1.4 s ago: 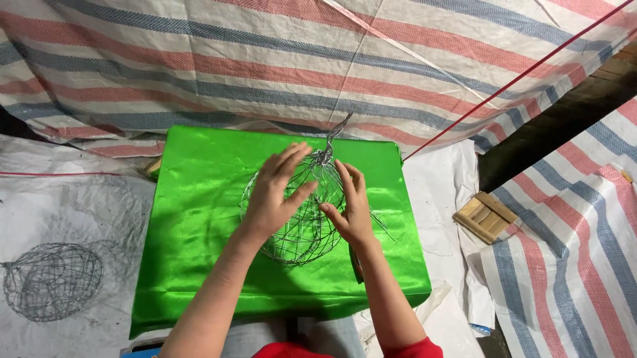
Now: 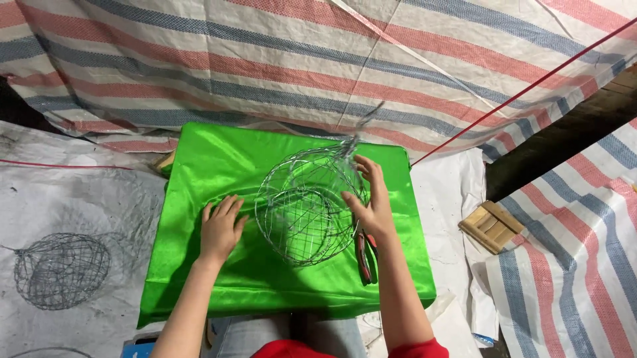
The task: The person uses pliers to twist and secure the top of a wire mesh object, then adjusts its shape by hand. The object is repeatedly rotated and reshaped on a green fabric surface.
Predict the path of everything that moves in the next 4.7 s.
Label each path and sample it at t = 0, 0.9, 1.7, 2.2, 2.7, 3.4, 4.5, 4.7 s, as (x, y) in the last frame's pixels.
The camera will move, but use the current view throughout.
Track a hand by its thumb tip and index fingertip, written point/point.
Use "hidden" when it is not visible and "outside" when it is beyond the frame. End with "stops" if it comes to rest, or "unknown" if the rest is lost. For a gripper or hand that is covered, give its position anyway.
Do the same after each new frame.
silver wire mesh cage with twisted stem: (310, 203) (386, 171) (320, 206) (307, 212) stops
left hand: (250, 216)/(244, 199) (293, 206)/(281, 185) (215, 190)/(189, 171) (291, 185)/(289, 154) (332, 197)/(321, 147) (341, 187)/(328, 149) (347, 187)/(333, 149) (349, 188)/(334, 152)
right hand: (339, 193)/(357, 155) (418, 189)/(457, 161) (359, 207)/(376, 160) (336, 217)/(342, 170) (332, 216)/(338, 165) (341, 210)/(345, 167) (338, 210)/(346, 161) (340, 210)/(346, 161)

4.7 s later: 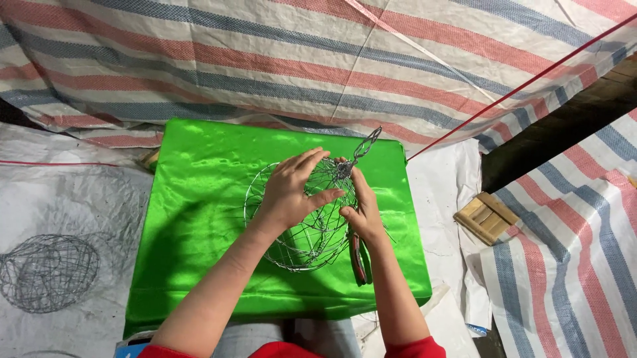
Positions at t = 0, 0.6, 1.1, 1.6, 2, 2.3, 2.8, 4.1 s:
silver wire mesh cage with twisted stem: (304, 211) (300, 207) (311, 204) (373, 177) (396, 174) (391, 173) (346, 197) (322, 201)
left hand: (345, 190)/(329, 151) (276, 173)/(266, 142) (241, 204)/(241, 192) (257, 215)/(248, 197) (317, 224)/(308, 199) (304, 227)/(293, 201) (266, 203)/(276, 183) (257, 234)/(254, 195)
right hand: (336, 211)/(341, 160) (322, 207)/(336, 163) (350, 194)/(365, 162) (426, 184)/(446, 164) (449, 192)/(472, 176) (444, 193)/(467, 176) (405, 197)/(419, 176) (385, 224)/(397, 172)

